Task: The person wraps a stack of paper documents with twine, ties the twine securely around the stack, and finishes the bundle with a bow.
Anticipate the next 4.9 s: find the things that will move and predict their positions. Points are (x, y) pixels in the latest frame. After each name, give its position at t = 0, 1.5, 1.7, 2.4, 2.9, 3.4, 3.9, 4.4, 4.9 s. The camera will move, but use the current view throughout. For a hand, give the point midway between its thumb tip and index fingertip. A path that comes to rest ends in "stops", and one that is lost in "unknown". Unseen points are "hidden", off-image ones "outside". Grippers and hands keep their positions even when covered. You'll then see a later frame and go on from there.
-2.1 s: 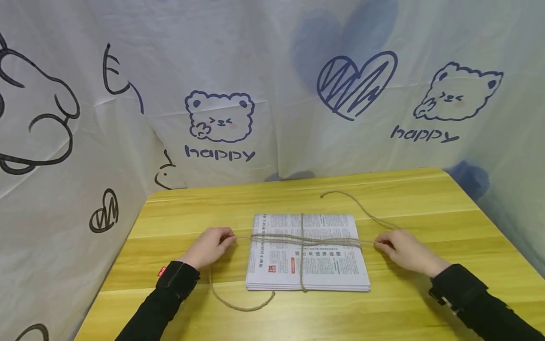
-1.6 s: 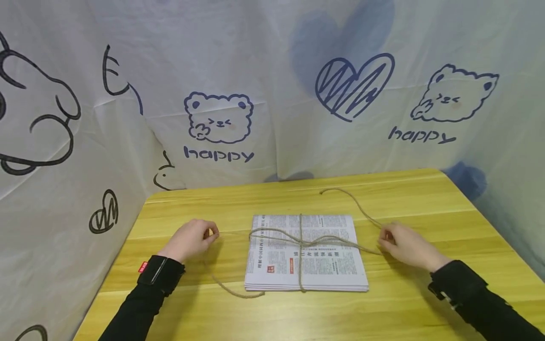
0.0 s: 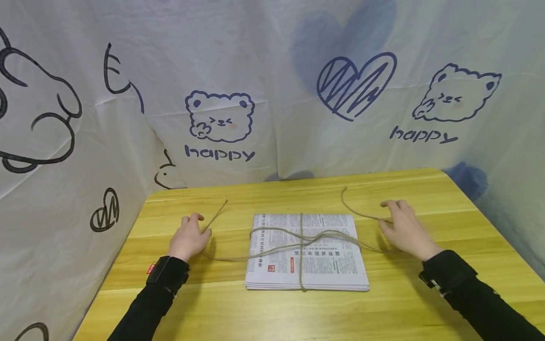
left hand: (208, 221) (245, 204) (255, 206) (269, 217) (259, 220) (256, 218) (276, 226) (280, 230) (274, 222)
right hand: (372, 214) (343, 236) (330, 241) (323, 247) (305, 230) (297, 229) (298, 227) (300, 228) (325, 242)

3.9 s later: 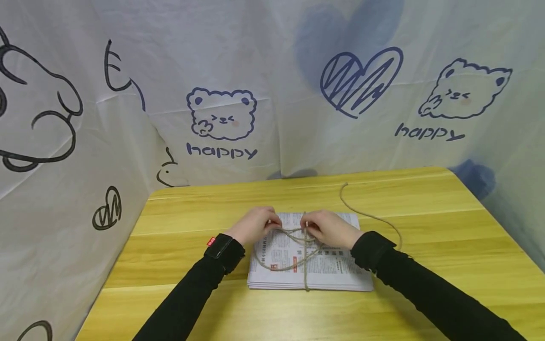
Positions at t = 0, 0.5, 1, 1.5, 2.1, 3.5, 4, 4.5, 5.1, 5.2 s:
brown twine: (306, 242) (307, 248) (306, 250) (306, 250) (305, 249) (306, 247) (306, 240) (305, 238) (300, 231) (300, 230)
left hand: (279, 225) (282, 229) (276, 221) (277, 222) (279, 224) (287, 227) (318, 267) (279, 199) (195, 201) (198, 213)
right hand: (300, 226) (303, 227) (328, 241) (336, 227) (330, 239) (330, 232) (335, 233) (335, 236) (360, 231) (359, 231)

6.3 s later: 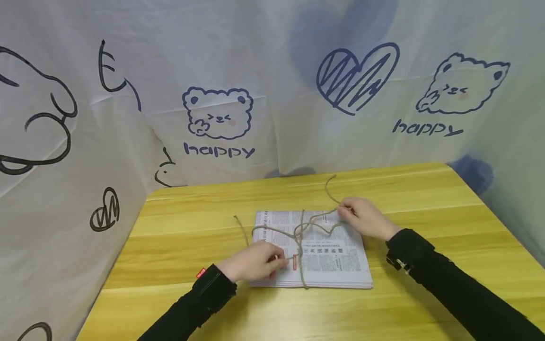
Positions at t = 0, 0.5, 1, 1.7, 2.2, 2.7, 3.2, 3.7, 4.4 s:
brown twine: (299, 236) (303, 230) (310, 234) (309, 237) (308, 238) (305, 245) stops
left hand: (283, 262) (263, 244) (234, 239) (259, 240) (270, 243) (254, 245) (251, 247) (265, 243) (247, 245)
right hand: (332, 210) (340, 233) (364, 231) (336, 235) (334, 232) (347, 241) (346, 242) (341, 249) (354, 237)

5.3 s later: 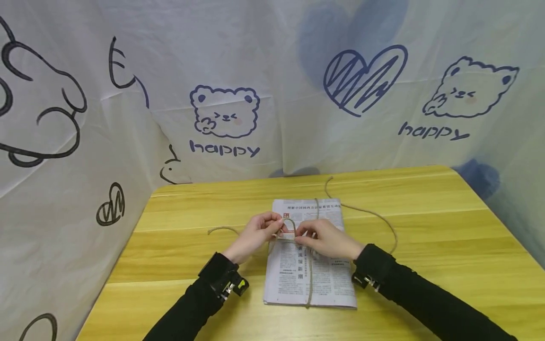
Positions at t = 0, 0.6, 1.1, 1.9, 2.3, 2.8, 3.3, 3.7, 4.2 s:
left hand: (281, 221) (261, 231) (255, 209) (219, 188) (237, 188) (260, 171) (288, 228) (286, 240) (284, 241)
right hand: (292, 236) (306, 236) (315, 228) (364, 189) (343, 169) (315, 204) (311, 214) (307, 215) (305, 224)

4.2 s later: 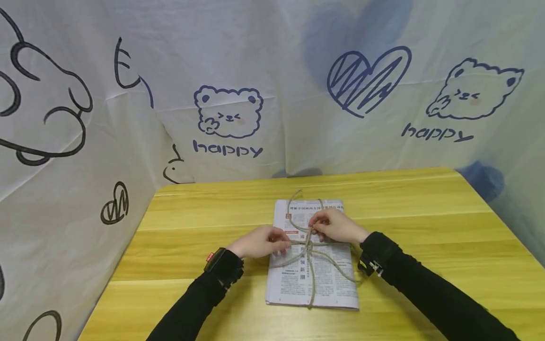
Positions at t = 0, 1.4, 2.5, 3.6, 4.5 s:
left hand: (286, 241) (278, 201) (300, 242) (294, 232) (304, 242)
right hand: (308, 224) (313, 207) (317, 199) (318, 214) (325, 213)

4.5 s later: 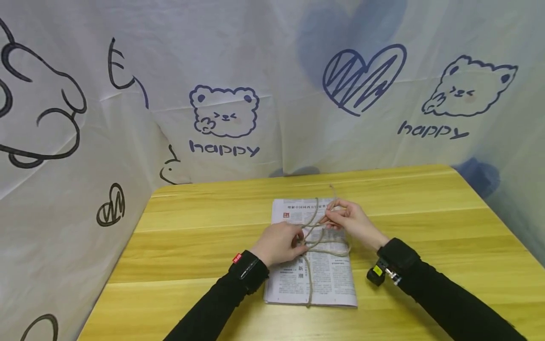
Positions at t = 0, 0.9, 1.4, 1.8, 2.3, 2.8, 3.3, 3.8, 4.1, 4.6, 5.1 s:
brown twine: (307, 242) (302, 239) (296, 240) (295, 239) (296, 237) (297, 235) (296, 239) (296, 240) (296, 240) (301, 235) (301, 235)
left hand: (302, 241) (296, 233) (289, 228) (266, 214) (207, 201) (162, 201) (229, 212) (276, 226) (273, 223) (269, 206) (286, 229)
right hand: (322, 211) (323, 211) (324, 213) (329, 209) (358, 201) (413, 184) (366, 200) (320, 253) (318, 241) (326, 213) (317, 215)

